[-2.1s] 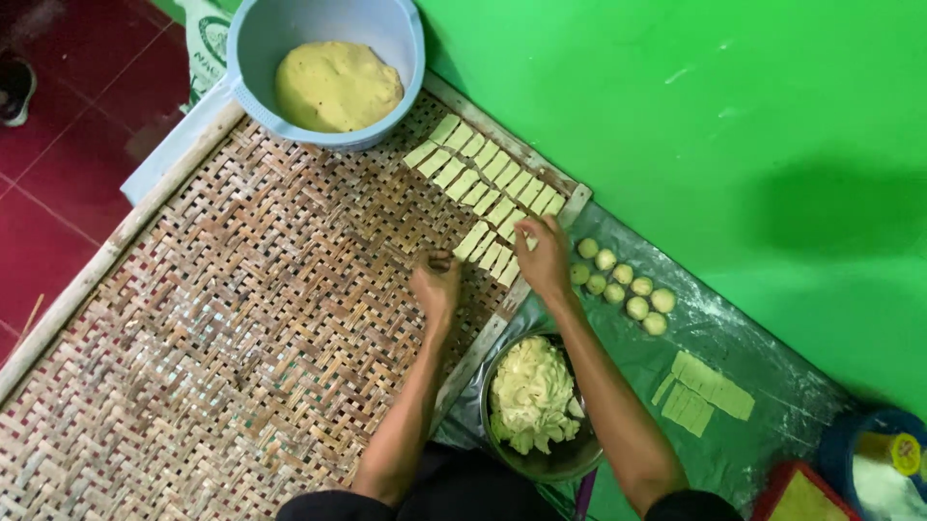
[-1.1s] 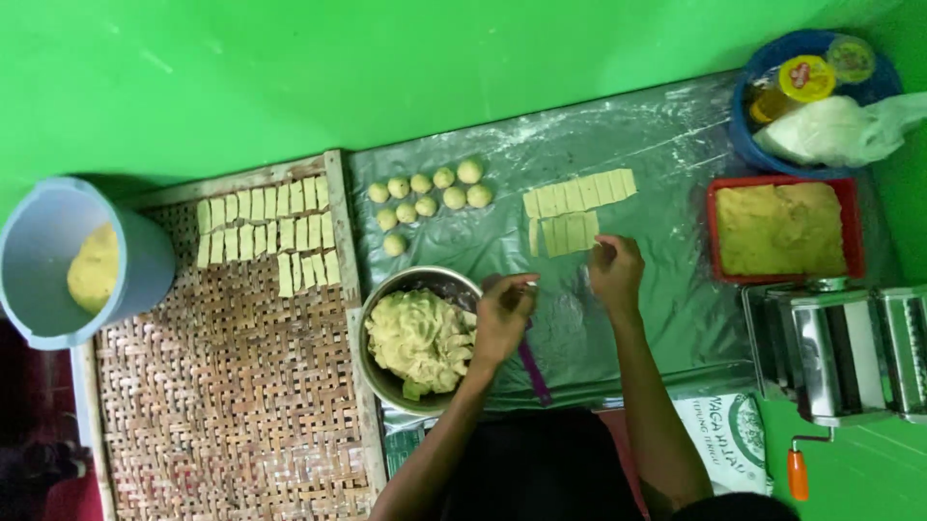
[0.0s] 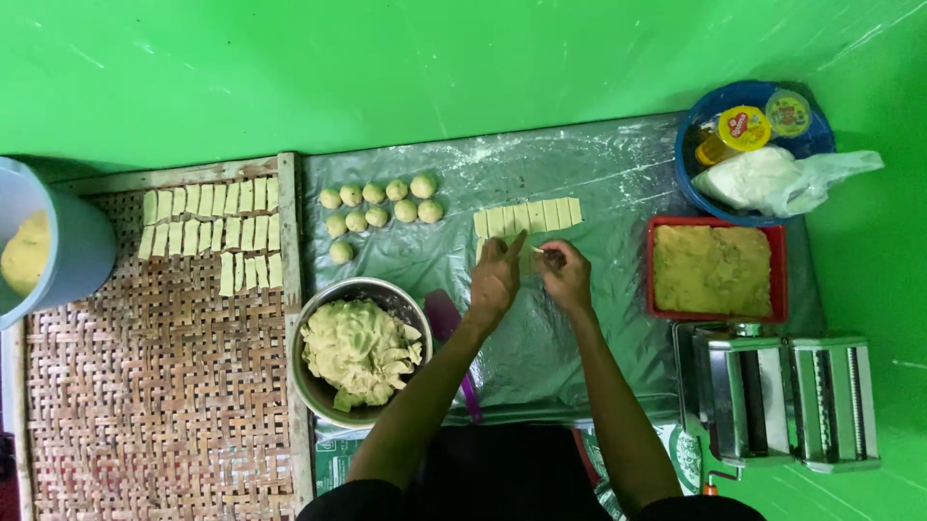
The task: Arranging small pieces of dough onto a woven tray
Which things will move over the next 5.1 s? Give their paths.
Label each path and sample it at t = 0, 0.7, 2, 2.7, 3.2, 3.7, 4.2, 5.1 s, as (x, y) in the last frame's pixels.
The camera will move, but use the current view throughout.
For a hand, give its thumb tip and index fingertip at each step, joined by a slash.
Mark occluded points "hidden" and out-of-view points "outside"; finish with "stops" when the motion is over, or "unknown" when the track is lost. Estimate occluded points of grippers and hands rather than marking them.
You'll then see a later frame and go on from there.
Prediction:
pale dough strip: (539, 252) (541, 253) (543, 262) (317, 321) (228, 268) (228, 264) (227, 264) (219, 269)
pale dough strip: hidden hidden (507, 305) (322, 383) hidden hidden hidden (213, 308)
left hand: (517, 261)/(525, 237) (518, 248)/(528, 241) (499, 288)/(505, 274) (320, 345)/(326, 339) (221, 288)/(235, 292) (213, 278)/(230, 285) (215, 280)/(230, 288) (205, 302)/(205, 296)
right hand: (536, 258)/(540, 253) (539, 262)/(543, 253) (540, 267)/(543, 258) (315, 313)/(318, 301) (238, 264)/(234, 257) (240, 251)/(237, 245) (239, 251)/(234, 246) (230, 302)/(234, 295)

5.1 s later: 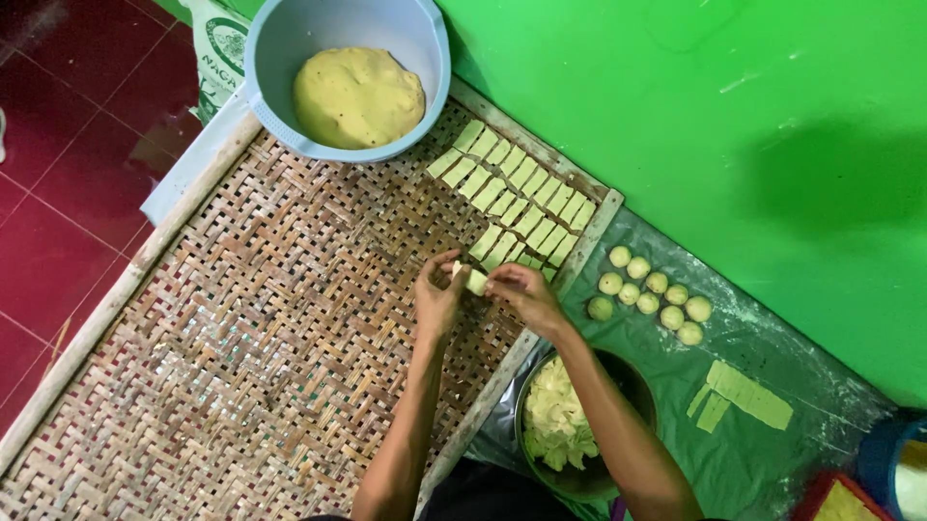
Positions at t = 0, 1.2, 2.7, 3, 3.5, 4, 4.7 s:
pale dough strip: (472, 279) (473, 228) (487, 235) stops
pale dough strip: (717, 415) (717, 415) (717, 415) (717, 415) (700, 397) (689, 389) (707, 393)
left hand: (468, 268)/(457, 255) (465, 244)/(448, 226) (629, 378)/(639, 372) (695, 430)/(701, 420) (694, 400)/(708, 387) (698, 378)/(685, 375) (712, 394)/(710, 389)
right hand: (486, 284)/(484, 276) (482, 219)/(481, 214) (691, 420)/(695, 409) (699, 417)/(703, 409) (691, 385)/(695, 383) (682, 381)/(687, 380) (700, 390)/(705, 384)

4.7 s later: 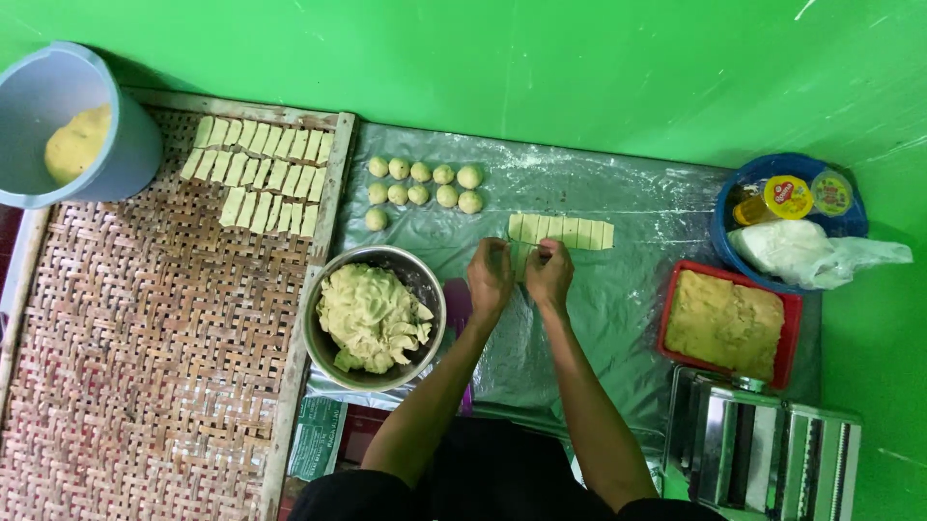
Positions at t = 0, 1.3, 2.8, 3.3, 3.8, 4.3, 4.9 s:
pale dough strip: (533, 252) (306, 273) (242, 206) (226, 207) stops
pale dough strip: hidden (313, 308) hidden (221, 246) (220, 222) (229, 206) (230, 210)
left hand: (507, 249)/(504, 246) (304, 294)/(314, 292) (238, 225)/(244, 227) (204, 235)/(210, 235) (209, 227)/(200, 229) (218, 222)/(209, 219) (223, 228)/(215, 228)
right hand: (536, 253)/(540, 245) (311, 260)/(315, 253) (253, 194)/(251, 189) (242, 192)/(238, 192) (230, 211)/(231, 206) (243, 195)/(237, 191) (240, 192)/(234, 188)

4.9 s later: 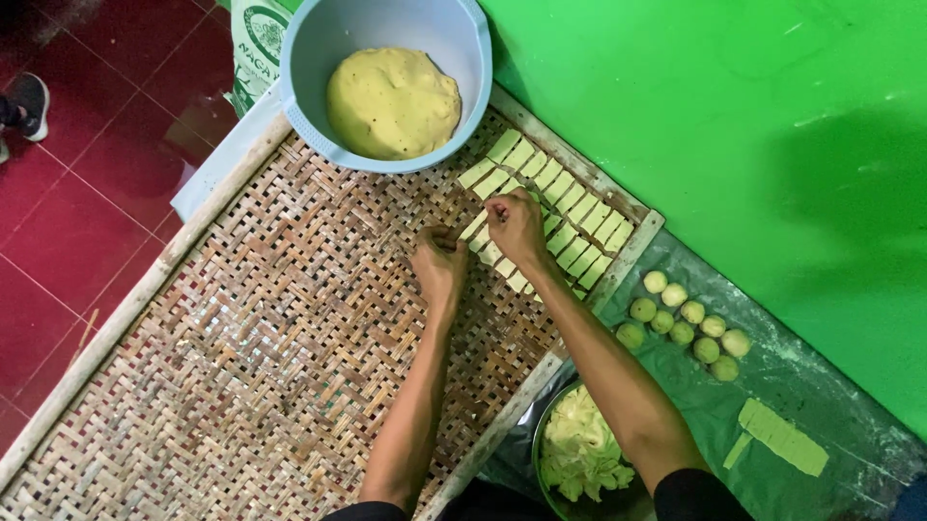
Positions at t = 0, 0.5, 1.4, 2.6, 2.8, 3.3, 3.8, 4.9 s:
narrow pale dough strip: (737, 450) (737, 450) (718, 427) (741, 467) (678, 436) (538, 309) (476, 209) (471, 219)
left hand: (461, 243)/(450, 236) (489, 337)/(491, 331) (724, 515)/(723, 504) (714, 492)/(714, 462) (661, 449)/(658, 430) (527, 331)/(526, 325) (466, 234)/(465, 233) (569, 393)/(577, 390)
right hand: (490, 212)/(489, 206) (691, 372)/(696, 360) (727, 425)/(730, 424) (738, 463)/(744, 459) (682, 426)/(684, 417) (552, 292)/(551, 284) (488, 200)/(488, 192) (685, 402)/(689, 389)

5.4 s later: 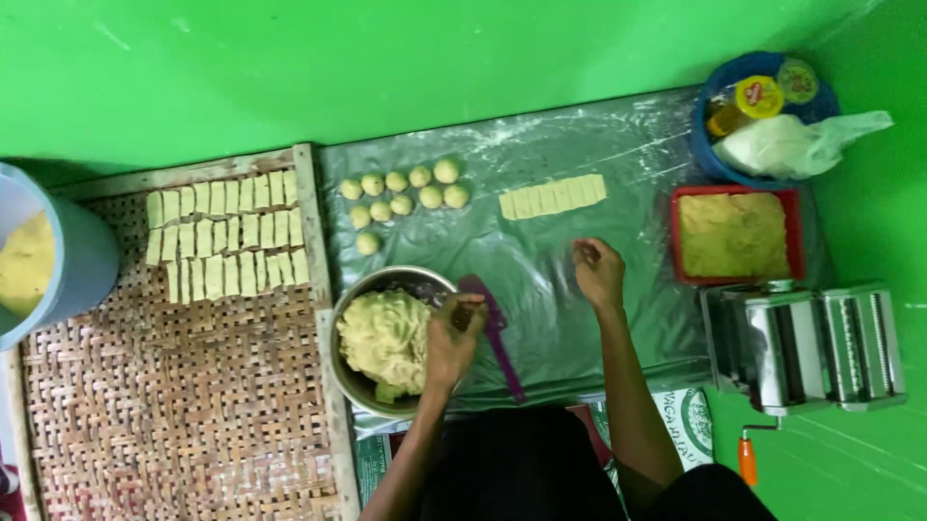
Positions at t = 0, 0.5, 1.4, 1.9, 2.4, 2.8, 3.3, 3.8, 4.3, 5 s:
short pale dough strip: (600, 187) (600, 187) (620, 173) (625, 177) (615, 183) (605, 197) (536, 263) (308, 347) (185, 321) (181, 293)
pale dough strip: (588, 190) (588, 190) (588, 190) (599, 190) (618, 186) (552, 304) (482, 395) (310, 388) hidden hidden
left hand: (481, 314)/(483, 303) (529, 331)/(529, 324) (586, 188)/(586, 175) (606, 174)/(599, 173) (621, 185)/(625, 181) (547, 281)/(546, 284) (480, 371)/(487, 361) (318, 375)/(323, 367) (197, 333)/(207, 330) (186, 307)/(195, 305)
right hand: (572, 249)/(572, 243) (594, 207)/(594, 202) (605, 177)/(611, 170) (617, 182)/(615, 174) (612, 183)/(613, 179) (606, 197)/(605, 191) (544, 252)/(539, 240) (324, 328)/(322, 321) (201, 304)/(200, 300) (198, 275)/(194, 270)

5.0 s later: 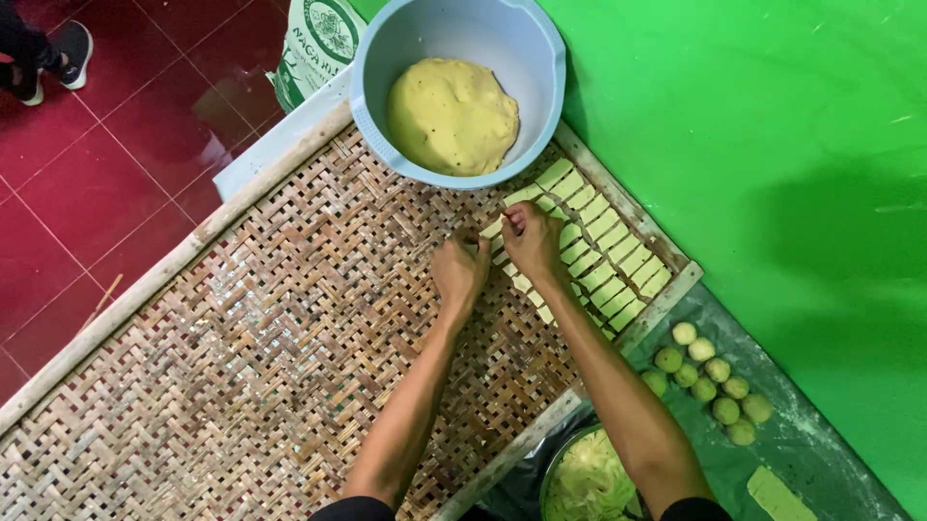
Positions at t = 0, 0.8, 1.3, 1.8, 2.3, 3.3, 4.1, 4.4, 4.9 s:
pale dough strip: hidden (481, 258) (486, 218) (482, 211) (488, 223) stops
left hand: (486, 244)/(484, 244) (482, 256)/(474, 242) (476, 227)/(473, 224) (472, 221)/(471, 217) (471, 273)/(470, 275) outside outside outside/(817, 514) (797, 497)/(800, 482)
right hand: (504, 222)/(507, 216) (498, 261)/(494, 253) (494, 219)/(495, 211) (495, 205)/(496, 202) (524, 283)/(521, 279) outside outside/(827, 517) (811, 515)/(833, 511) (824, 518)/(839, 516)

